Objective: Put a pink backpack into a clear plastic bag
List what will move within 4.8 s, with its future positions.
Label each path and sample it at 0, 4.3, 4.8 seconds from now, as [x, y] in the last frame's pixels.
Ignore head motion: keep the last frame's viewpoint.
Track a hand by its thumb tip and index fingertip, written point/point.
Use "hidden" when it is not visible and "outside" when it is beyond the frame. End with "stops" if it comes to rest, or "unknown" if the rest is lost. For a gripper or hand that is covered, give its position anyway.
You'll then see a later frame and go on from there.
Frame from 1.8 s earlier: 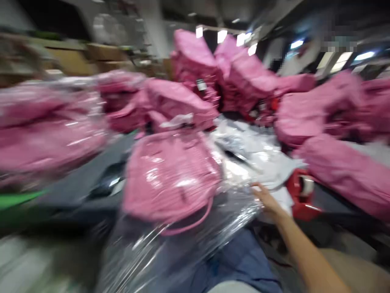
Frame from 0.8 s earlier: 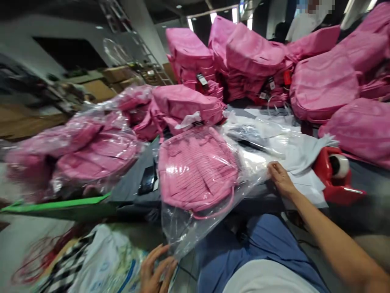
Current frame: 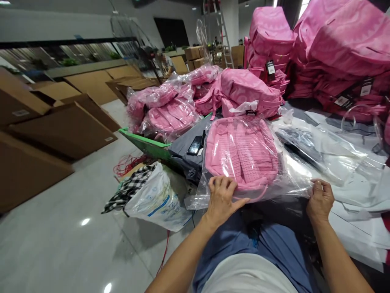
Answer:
clear plastic bag: [245, 164] hidden [238, 160]
right hand: [317, 178]/[313, 182] [348, 243]/[345, 257] [257, 185]/[265, 183]

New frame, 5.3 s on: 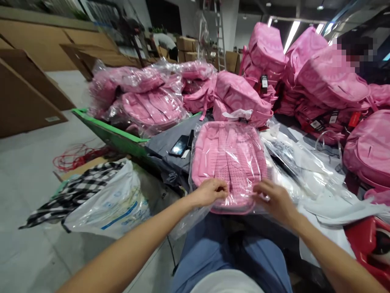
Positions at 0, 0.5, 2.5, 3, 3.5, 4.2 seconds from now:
left hand: [225, 194]/[222, 196] [180, 241]/[184, 200] [203, 188]/[202, 190] stops
right hand: [249, 188]/[252, 189] [241, 201]/[245, 194] unknown

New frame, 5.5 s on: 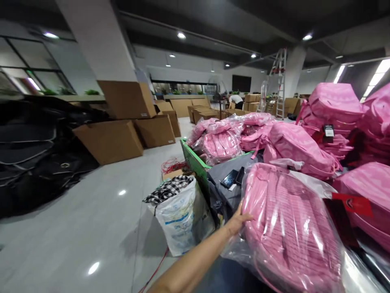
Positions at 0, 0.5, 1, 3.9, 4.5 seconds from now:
pink backpack: [291, 226] [278, 166] [267, 120] stops
clear plastic bag: [291, 230] [277, 167] [267, 120] stops
pink backpack: [367, 195] [367, 195] [367, 195] [287, 225] [282, 229]

